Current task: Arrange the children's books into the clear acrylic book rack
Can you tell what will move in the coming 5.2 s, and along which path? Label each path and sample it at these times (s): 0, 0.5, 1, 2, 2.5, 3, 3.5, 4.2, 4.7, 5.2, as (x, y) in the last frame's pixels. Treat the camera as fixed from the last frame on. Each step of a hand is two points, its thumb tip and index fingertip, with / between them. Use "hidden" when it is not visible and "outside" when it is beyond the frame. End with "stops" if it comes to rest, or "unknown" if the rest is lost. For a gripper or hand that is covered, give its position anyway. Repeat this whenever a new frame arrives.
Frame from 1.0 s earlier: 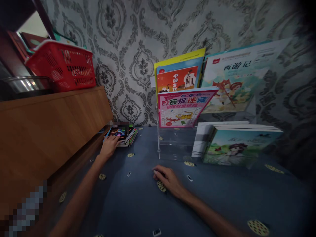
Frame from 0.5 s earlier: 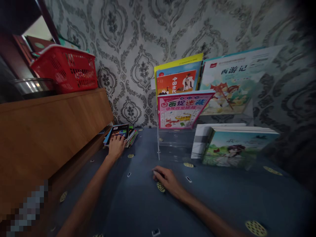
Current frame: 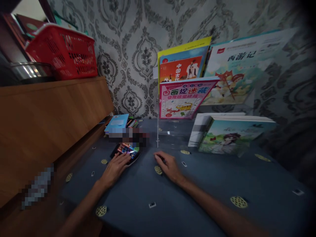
black book with red title band: (126, 151) (143, 186) (142, 187) (137, 186) (131, 186) (131, 188) (136, 188) (142, 188) (138, 187) (140, 189)
left hand: (126, 164)/(132, 157) (124, 216)/(135, 205) (132, 208)/(140, 193) (130, 185)/(126, 168) (124, 182)/(124, 168) (126, 184)/(122, 169) (130, 236)/(127, 196) outside/(172, 200) (156, 201)/(160, 187) (141, 188)/(139, 171)
right hand: (155, 156)/(152, 158) (128, 185)/(124, 177) (149, 170)/(146, 159) unknown

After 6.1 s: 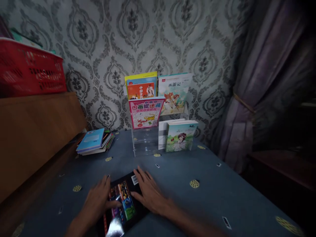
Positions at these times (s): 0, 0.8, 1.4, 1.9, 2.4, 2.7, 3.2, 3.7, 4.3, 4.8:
black book with red title band: (123, 203) (130, 173) (124, 188) (124, 189) (121, 188) (120, 193) (120, 184) (121, 187) (125, 173) (125, 146)
left hand: (116, 199)/(112, 180) (120, 166)/(116, 164) (107, 182)/(113, 175) (103, 182)/(112, 174) (108, 182)/(111, 174) (107, 182)/(109, 174) (110, 173)/(110, 170) (111, 168)/(120, 170) (116, 158)/(125, 159) (110, 136)/(118, 134)
right hand: (132, 193)/(133, 171) (141, 166)/(142, 162) (124, 228)/(118, 222) (117, 177)/(119, 165) (126, 191)/(128, 175) (125, 198)/(128, 180) (126, 199)/(128, 178) (127, 197)/(131, 174) (135, 174)/(135, 157) (138, 147)/(134, 136)

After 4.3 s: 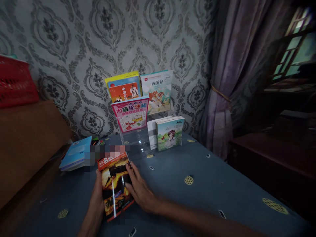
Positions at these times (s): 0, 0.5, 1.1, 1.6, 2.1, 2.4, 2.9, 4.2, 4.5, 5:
black book with red title band: (117, 184) (113, 154) (123, 132) (132, 110) (162, 96) (169, 96) (168, 100) (137, 116) (132, 120) (134, 125)
pink picture puzzle book: (132, 115) (132, 115) (132, 115) (132, 115) (132, 115) (132, 115) (132, 115) (132, 115) (132, 103) (152, 104)
left hand: (105, 169)/(116, 168) (95, 146)/(105, 142) (114, 125)/(117, 132) (123, 114)/(122, 120) (152, 99)/(151, 103) (158, 99)/(158, 101) (159, 99)/(157, 97) (128, 116)/(126, 116) (122, 119)/(119, 117) (124, 122)/(124, 121)
right hand: (127, 184)/(126, 164) (127, 154)/(121, 142) (136, 131)/(136, 127) (146, 108)/(147, 107) (173, 95)/(175, 93) (178, 96)/(180, 95) (179, 99)/(180, 96) (151, 107)/(152, 102) (142, 110)/(142, 109) (159, 102)/(158, 100)

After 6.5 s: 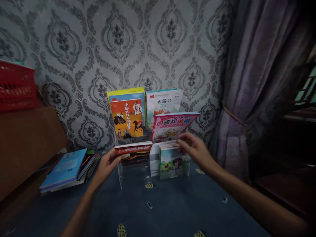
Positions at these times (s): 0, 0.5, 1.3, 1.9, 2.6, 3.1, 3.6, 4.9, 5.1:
black book with red title band: (134, 154) (130, 138) (128, 123) (128, 127) (131, 143) (132, 143) (131, 149) stops
left hand: (122, 156)/(124, 150) (117, 139)/(120, 136) (116, 122)/(116, 117) (116, 128)/(116, 124) (119, 143)/(121, 139) (120, 143)/(122, 138) (118, 148)/(120, 146) stops
right hand: (175, 141)/(176, 139) (142, 132)/(142, 131) (142, 116)/(138, 111) (141, 119)/(141, 119) (144, 136)/(143, 136) (143, 135)/(143, 135) (143, 140)/(143, 140) (173, 141)/(168, 141) (170, 143)/(168, 145)

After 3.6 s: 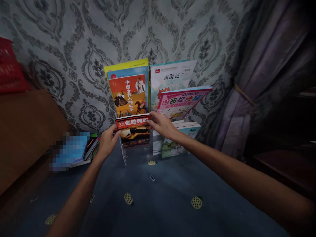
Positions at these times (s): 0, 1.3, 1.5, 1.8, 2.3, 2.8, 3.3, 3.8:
thin white booklet with gray stripe: (157, 142) (157, 142) (157, 142) (158, 137) (158, 138) (159, 136) (171, 114) (180, 97)
right hand: (147, 121)/(148, 121) (179, 121)/(173, 122) (175, 124)/(174, 126) (172, 124)/(178, 128) (172, 124)/(175, 129) (172, 123)/(175, 128) (191, 101)/(187, 105) (212, 80)/(207, 87)

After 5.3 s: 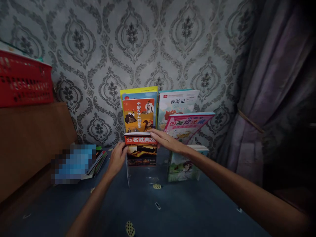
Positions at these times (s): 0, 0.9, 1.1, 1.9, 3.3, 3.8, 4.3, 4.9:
left hand: (128, 147)/(131, 146) (129, 138)/(130, 140) (128, 138)/(128, 141) (129, 137)/(127, 142) (130, 139)/(131, 139) (130, 139)/(130, 143) (130, 137)/(131, 142) (129, 131)/(132, 131)
right hand: (150, 133)/(145, 137) (149, 143)/(151, 138) (149, 143)/(151, 137) (150, 150)/(149, 145) (151, 137)/(150, 137) (152, 134)/(154, 136) (151, 132)/(154, 135) (146, 136)/(147, 133)

